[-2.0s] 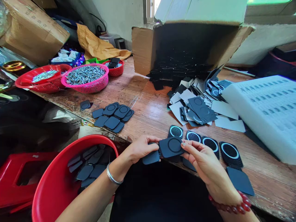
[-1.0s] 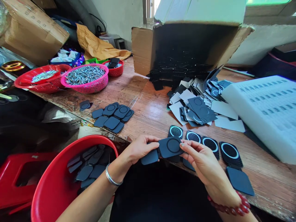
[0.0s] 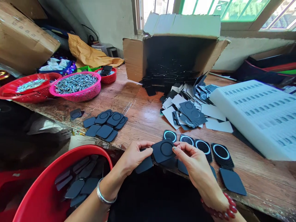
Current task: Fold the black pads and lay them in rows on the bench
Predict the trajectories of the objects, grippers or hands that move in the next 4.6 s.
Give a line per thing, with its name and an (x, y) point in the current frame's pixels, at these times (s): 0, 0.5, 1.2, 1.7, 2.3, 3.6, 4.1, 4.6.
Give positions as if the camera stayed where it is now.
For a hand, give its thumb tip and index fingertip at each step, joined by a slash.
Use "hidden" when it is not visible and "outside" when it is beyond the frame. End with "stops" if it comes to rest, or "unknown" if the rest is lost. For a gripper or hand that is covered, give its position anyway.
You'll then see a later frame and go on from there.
black hinged pad: (154, 159) (155, 159) (161, 165) (99, 119) (97, 117) stops
black ring-embossed cover sticker: (163, 150) (164, 151) (169, 158) (104, 111) stops
sticker backing sheet: (192, 113) (192, 113) (192, 113) (192, 113) (192, 113) (191, 110) (154, 122) (149, 135)
left hand: (158, 151)/(160, 147) (159, 151)/(163, 150) (167, 165)/(165, 164) (97, 113)/(100, 116) (146, 128)/(145, 125) (158, 133)/(161, 133) (159, 127)/(159, 130) (153, 139)/(155, 132)
right hand: (172, 146)/(176, 154) (173, 146)/(177, 153) (170, 144)/(171, 149) (167, 154)/(163, 162) (217, 153)/(213, 156) (192, 116)/(192, 121) (165, 131)/(161, 130) (158, 131)/(155, 128)

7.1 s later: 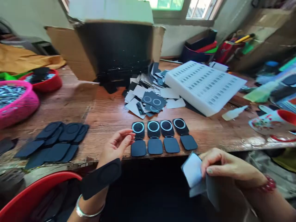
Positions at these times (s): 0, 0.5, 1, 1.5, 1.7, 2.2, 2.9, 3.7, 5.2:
black hinged pad: (138, 139) (138, 139) (138, 139) (138, 139) (139, 139) (134, 138) (134, 151) (139, 153) (139, 152)
black ring-embossed cover sticker: (102, 178) (121, 168) (131, 173) hidden hidden hidden (99, 168) (104, 168) (105, 169)
black ring-embossed cover sticker: (213, 191) (184, 158) (161, 130) (146, 122) (149, 115) (143, 120) (142, 137) (147, 140) (148, 143)
left hand: (133, 136)/(132, 132) (146, 133)/(143, 134) (168, 139)/(165, 136) (143, 140)/(135, 125) (142, 145)/(129, 123) (131, 144)/(124, 122) (137, 146)/(144, 138) (144, 148)/(148, 140) (142, 147)/(146, 140)

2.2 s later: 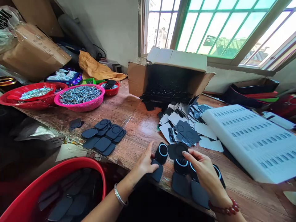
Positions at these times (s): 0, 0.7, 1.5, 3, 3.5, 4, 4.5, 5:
black hinged pad: (159, 162) (163, 178) (167, 184) (166, 182) (165, 180) (168, 186) stops
black ring-embossed cover sticker: hidden (134, 178) (137, 181) stops
black ring-embossed cover sticker: (178, 151) (175, 168) (179, 175) (180, 178) (182, 178) (179, 176) stops
left hand: (156, 167)/(154, 142) (170, 176)/(175, 170) (176, 182)/(178, 175) (174, 180)/(176, 173) (173, 179)/(176, 172) (175, 183)/(179, 178) stops
right hand: (182, 151)/(182, 155) (181, 166)/(178, 167) (184, 172)/(183, 175) (183, 175)/(184, 182) (186, 178)/(188, 186) (184, 173)/(186, 179) (183, 173)/(185, 178) (184, 172)/(190, 184)

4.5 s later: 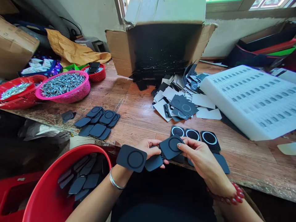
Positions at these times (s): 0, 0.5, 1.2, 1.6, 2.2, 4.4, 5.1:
pile of black hinged pads: (99, 125) (99, 125) (99, 125) (99, 125) (99, 125) (69, 174) (81, 185)
black ring-embossed cover sticker: (131, 158) (132, 158) (135, 165) (137, 172) (135, 170) (16, 211) outside
left hand: (168, 153)/(172, 148) (169, 152)/(173, 148) (168, 148)/(172, 143) (170, 151)/(176, 146) (172, 153)/(175, 148) (60, 176)/(69, 166) (61, 203)/(50, 212)
right hand: (175, 143)/(178, 148) (176, 143)/(183, 151) (180, 145)/(180, 149) (179, 145)/(180, 149) (173, 143)/(176, 147) (62, 188)/(64, 167) (113, 197)/(119, 196)

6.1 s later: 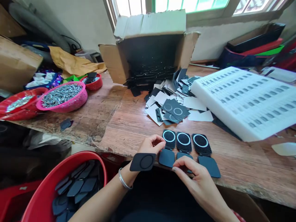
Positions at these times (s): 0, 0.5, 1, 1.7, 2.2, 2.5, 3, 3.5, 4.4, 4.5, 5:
black hinged pad: (168, 149) (168, 149) (168, 147) (153, 147) (147, 157) (148, 159) (149, 159) (149, 160) (148, 159) (148, 159) (150, 161)
black ring-embossed cover sticker: (143, 162) (141, 158) (146, 166) (165, 136) (156, 149) (157, 151) (158, 152) (157, 152) (157, 150) (156, 151) (159, 153)
left hand: (168, 143)/(166, 144) (159, 132)/(155, 132) (170, 151)/(171, 147) (152, 148)/(152, 149) (146, 154)/(153, 150) (147, 156)/(154, 152) (149, 156)/(155, 152) (151, 154)/(153, 152) (149, 153)/(155, 150) (150, 153)/(156, 151) (152, 155)/(157, 153)
right hand: (174, 167)/(174, 173) (151, 159)/(150, 164) (162, 171)/(158, 175) (171, 135)/(173, 138) (160, 145)/(166, 150) (161, 146)/(167, 151) (161, 147)/(168, 152) (160, 148)/(169, 154) (163, 146)/(166, 153) (162, 146)/(166, 153) (164, 148)/(170, 153)

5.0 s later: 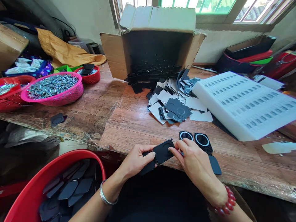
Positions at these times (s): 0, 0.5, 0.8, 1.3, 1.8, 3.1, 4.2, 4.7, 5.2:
black hinged pad: (155, 160) (148, 159) (108, 127) (104, 126) stops
black ring-embossed cover sticker: (164, 151) (158, 151) (113, 119) stops
sticker backing sheet: hidden (178, 108) (178, 108) (178, 108) (178, 107) (133, 132) (143, 141) (148, 129) (159, 152)
black ring-embossed cover sticker: hidden hidden hidden hidden hidden (138, 139) (144, 146) (129, 166) (134, 170)
left hand: (159, 154)/(163, 152) (152, 151)/(153, 152) (110, 122)/(108, 120) (160, 148)/(164, 145) (171, 148)/(175, 147) (136, 128)/(141, 131) (145, 131)/(146, 134) (148, 130)/(146, 130) (162, 143)/(161, 143)
right hand: (170, 146)/(176, 151) (164, 134)/(166, 148) (179, 129)/(178, 135) (195, 128)/(193, 131) (180, 116)/(181, 107) (146, 133)/(141, 133) (153, 148)/(140, 147) (146, 161)/(137, 163) (161, 139)/(158, 141)

